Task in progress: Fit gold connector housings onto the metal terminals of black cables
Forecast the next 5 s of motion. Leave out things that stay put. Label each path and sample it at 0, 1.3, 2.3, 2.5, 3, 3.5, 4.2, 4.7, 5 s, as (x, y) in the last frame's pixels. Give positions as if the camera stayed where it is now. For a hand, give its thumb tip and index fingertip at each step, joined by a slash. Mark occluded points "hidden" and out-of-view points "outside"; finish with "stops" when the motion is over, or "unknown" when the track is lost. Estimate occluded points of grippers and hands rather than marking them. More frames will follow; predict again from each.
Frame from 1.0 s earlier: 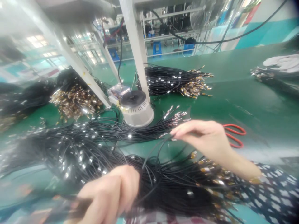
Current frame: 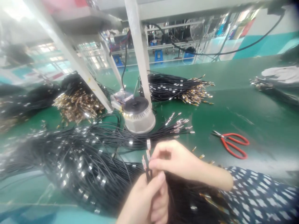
bunch of black cables with metal plugs: (149, 173) (125, 171) (126, 171) (126, 173) stops
left hand: (163, 170)/(162, 191) (143, 160)/(144, 159) (143, 165)/(146, 172) stops
right hand: (147, 167)/(152, 168) (151, 202)/(165, 198) (142, 116)/(136, 115) (141, 105)/(133, 105) (143, 111)/(137, 110) (139, 111)/(134, 111) (135, 117)/(131, 123) (132, 115)/(128, 122) (132, 116)/(129, 123)

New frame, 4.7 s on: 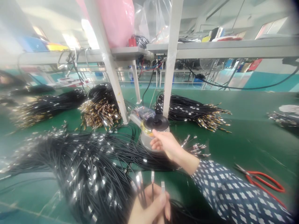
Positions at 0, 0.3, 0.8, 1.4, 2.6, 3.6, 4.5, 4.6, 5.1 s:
bunch of black cables with metal plugs: (144, 196) (145, 197) (144, 196) (148, 192) (155, 201) (157, 203) (154, 199) stops
small gold tape piece: hidden hidden (150, 132) (179, 174) hidden (178, 191) (176, 193) (177, 195) (177, 198)
left hand: (164, 193)/(165, 202) (164, 193)/(165, 202) (165, 194)/(165, 200) (167, 186)/(167, 196) (179, 195)/(177, 189) (183, 196)/(176, 182) (179, 196)/(175, 206) (179, 196)/(175, 208) (182, 199)/(177, 209)
right hand: (153, 130)/(149, 137) (153, 132)/(150, 138) (154, 132)/(153, 134) (175, 159)/(180, 194) (184, 199)/(187, 181) (179, 195)/(185, 186) (177, 192)/(185, 181) (177, 193)/(184, 181) (178, 197)/(191, 186)

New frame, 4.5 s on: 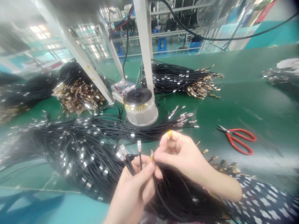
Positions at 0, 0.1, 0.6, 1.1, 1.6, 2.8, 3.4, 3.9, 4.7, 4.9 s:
bunch of black cables with metal plugs: (131, 167) (132, 167) (132, 167) (135, 168) (131, 170) (135, 169) (129, 169) (129, 172) stops
small gold tape piece: (170, 134) (168, 135) (171, 135) (173, 143) (169, 126) hidden hidden (155, 157) stops
left hand: (156, 161)/(152, 169) (156, 160)/(153, 170) (158, 163)/(154, 170) (157, 163)/(164, 169) (160, 163)/(164, 170) (166, 165)/(163, 168) (159, 161)/(151, 152) (160, 164)/(150, 150) stops
right hand: (151, 159)/(162, 148) (151, 159)/(162, 147) (153, 162)/(166, 151) (193, 177)/(180, 161) (155, 155)/(165, 143) (171, 189)/(164, 182) (158, 158)/(166, 144) (155, 161)/(164, 146) (155, 157)/(165, 149) (154, 155)/(164, 149)

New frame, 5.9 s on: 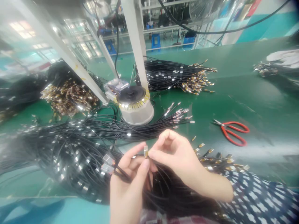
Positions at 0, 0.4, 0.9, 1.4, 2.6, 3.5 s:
bunch of black cables with metal plugs: (121, 173) (122, 173) (121, 174) (122, 169) (125, 166) (129, 164)
small gold tape piece: (146, 154) (146, 155) (146, 155) (146, 153) (145, 155) (146, 163)
left hand: (151, 158)/(143, 145) (151, 158)/(143, 145) (152, 159)/(143, 147) (147, 154)/(142, 146) (149, 155)/(149, 168) (150, 168)/(154, 182)
right hand: (149, 153)/(162, 149) (148, 153)/(161, 149) (149, 153)/(160, 149) (148, 151)/(159, 148) (146, 152)/(159, 146) (145, 164)/(150, 147)

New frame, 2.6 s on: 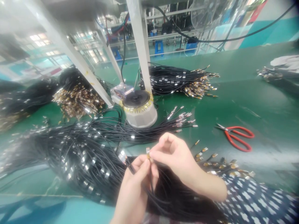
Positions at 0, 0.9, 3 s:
bunch of black cables with metal plugs: (130, 167) (134, 164) (149, 162)
small gold tape piece: (149, 157) (150, 164) hidden
left hand: (152, 157)/(153, 170) (154, 169)/(157, 183) (165, 161)/(167, 172)
right hand: (150, 154)/(163, 149) (150, 165)/(154, 149) (220, 128)/(221, 121)

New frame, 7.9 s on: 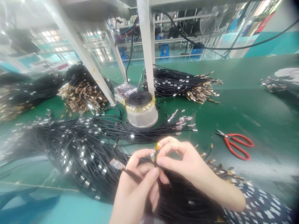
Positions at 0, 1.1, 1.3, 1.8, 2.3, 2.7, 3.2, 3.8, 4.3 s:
bunch of black cables with metal plugs: (131, 174) (129, 171) (129, 171) (132, 170) (133, 172) (143, 168) (131, 171) (130, 173) (131, 171)
small gold tape piece: (158, 146) (157, 149) (158, 147) (156, 147) (151, 151) (156, 137) (156, 141) (154, 144) (154, 147)
left hand: (160, 164)/(153, 154) (155, 159)/(153, 159) (160, 165)/(152, 170) (158, 161)/(156, 171) (163, 176)/(162, 183) (170, 166)/(174, 180) (160, 163)/(159, 168) (161, 164)/(161, 169) (159, 162)/(162, 183)
right hand: (157, 161)/(161, 164) (157, 157)/(158, 165) (157, 157)/(158, 164) (155, 157)/(157, 164) (155, 171)/(157, 169) (158, 157)/(155, 154) (156, 156)/(159, 159) (156, 156)/(158, 163) (156, 161)/(158, 166)

